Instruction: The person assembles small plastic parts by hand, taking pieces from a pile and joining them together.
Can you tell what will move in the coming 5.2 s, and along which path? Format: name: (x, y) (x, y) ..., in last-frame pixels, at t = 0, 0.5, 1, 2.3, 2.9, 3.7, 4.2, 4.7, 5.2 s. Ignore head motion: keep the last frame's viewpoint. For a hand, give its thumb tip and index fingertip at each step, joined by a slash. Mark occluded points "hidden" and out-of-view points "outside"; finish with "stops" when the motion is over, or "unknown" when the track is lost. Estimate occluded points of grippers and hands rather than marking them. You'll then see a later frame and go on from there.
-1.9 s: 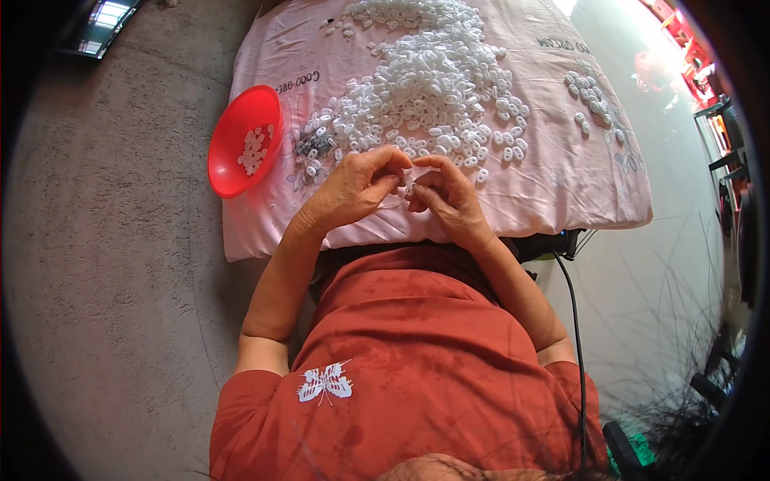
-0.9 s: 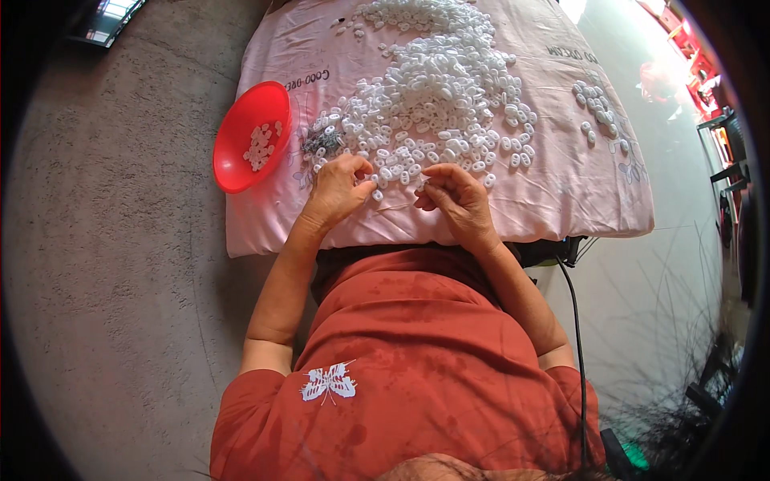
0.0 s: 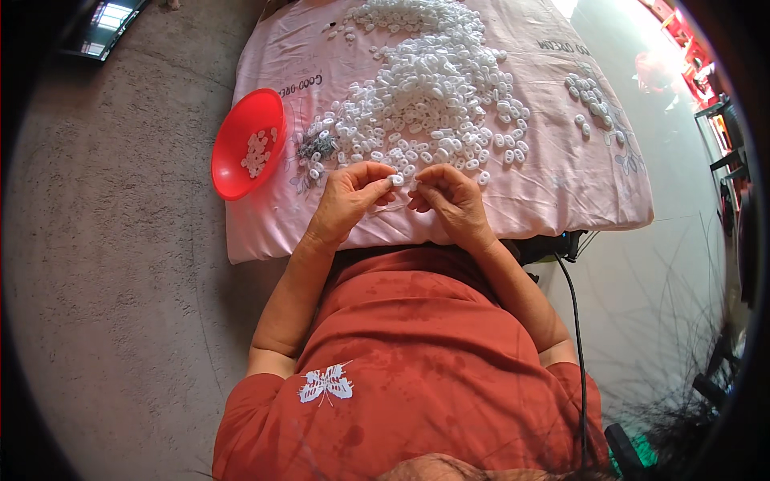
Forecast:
white oval plastic shell: (397, 180) (398, 189) (400, 195) (392, 185) (404, 195) (402, 178) stops
left hand: (387, 181)/(394, 174) (391, 193)/(390, 187) (395, 196)/(392, 187) (387, 184)/(392, 178) (396, 194)/(403, 190) (393, 175)/(399, 173) (394, 176)/(400, 173) unknown

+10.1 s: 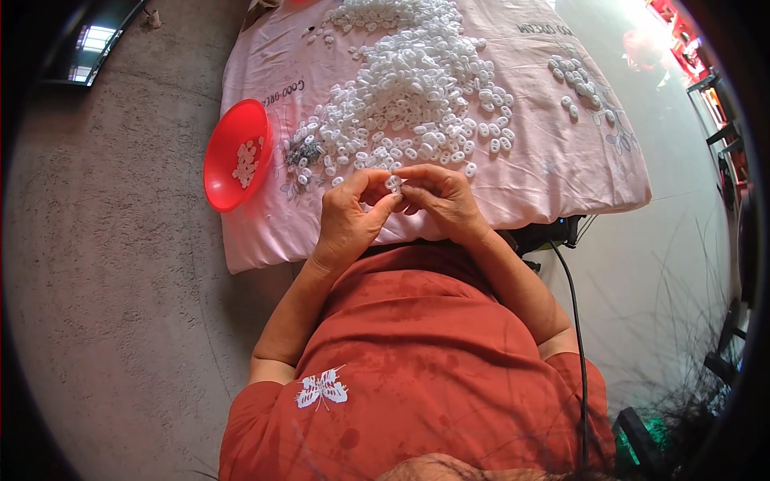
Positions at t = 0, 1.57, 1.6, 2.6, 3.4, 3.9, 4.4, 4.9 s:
left hand: (396, 198)/(391, 180) (395, 195)/(396, 181) (394, 195)/(396, 181) (399, 191)/(402, 180) (399, 189)/(398, 177) (300, 158)/(297, 154) (303, 160)/(304, 154) (329, 167)/(328, 158)
right hand: (404, 189)/(393, 175) (409, 189)/(402, 179) (409, 189)/(402, 179) (412, 188)/(407, 181) (413, 185)/(406, 176) (417, 180)/(409, 164) (415, 180)/(407, 167) (415, 181)/(406, 170)

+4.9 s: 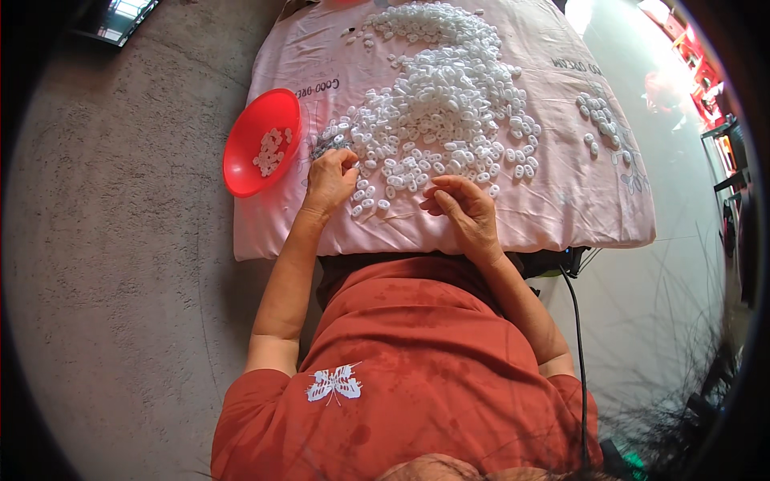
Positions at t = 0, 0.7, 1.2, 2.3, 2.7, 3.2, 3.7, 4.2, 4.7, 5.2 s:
small white plastic insert: hidden (407, 190) (418, 195) (415, 199) (419, 199) (418, 202) (418, 207) (420, 201) stops
tiny metal spring: hidden hidden hidden hidden (386, 179) (415, 194) (416, 203) (417, 197) (419, 196) hidden
left hand: (354, 168)/(353, 159) (399, 190)/(405, 186) (415, 198)/(416, 200) (366, 176)/(362, 171) (383, 181)/(384, 178) (411, 199)/(413, 195) (412, 201)/(413, 197) (409, 195)/(415, 195) (415, 200)/(417, 201) (361, 170)/(363, 168)
right hand: (441, 195)/(433, 183) (423, 205)/(419, 197) (424, 201)/(421, 195) (427, 203)/(421, 196) (428, 205)/(424, 193) (425, 206)/(425, 198) (423, 208)/(424, 201) (427, 204)/(429, 199) stops

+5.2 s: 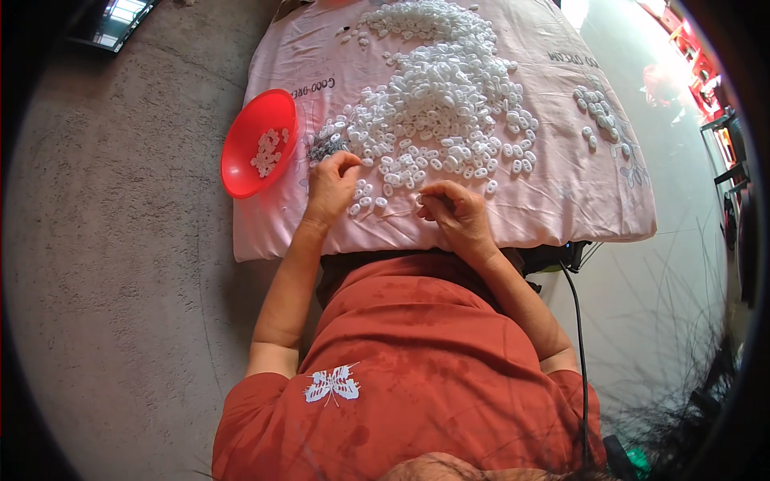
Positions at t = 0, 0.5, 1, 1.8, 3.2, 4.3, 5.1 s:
left hand: (358, 168)/(360, 167) (359, 167)/(361, 161) (348, 165)/(348, 162) (350, 161)/(351, 161) (415, 173)/(417, 164) (419, 177)/(423, 171) (422, 182)/(425, 176)
right hand: (426, 201)/(423, 196) (426, 199)/(423, 194) (426, 199)/(422, 195) (427, 198)/(422, 194) (431, 192)/(430, 172) stops

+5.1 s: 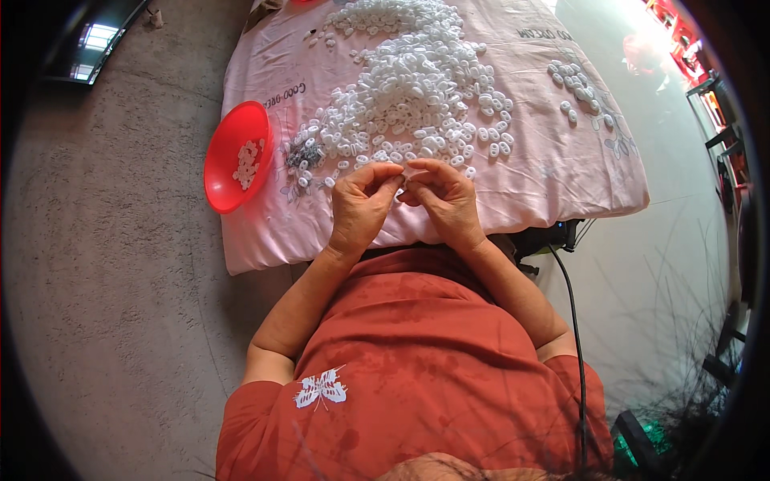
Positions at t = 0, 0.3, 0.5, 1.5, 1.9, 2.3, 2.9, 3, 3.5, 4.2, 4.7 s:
white oval plastic shell: (359, 201) (359, 201) (359, 201) (359, 201) (359, 201) (390, 202) (385, 176) (386, 178) stops
left hand: (399, 177)/(401, 171) (396, 178)/(400, 168) (391, 174)/(397, 166) (393, 203)/(393, 191) (376, 199)/(376, 191) (386, 203)/(382, 198) (378, 177)/(380, 173) (378, 178)/(381, 174) (378, 181)/(385, 178) stops
right hand: (412, 185)/(409, 164) (411, 183)/(409, 164) (412, 183)/(411, 164) (417, 182)/(415, 164) (417, 182)/(415, 164) (416, 183)/(413, 165) (410, 190)/(409, 184) (410, 190)/(409, 185) stops

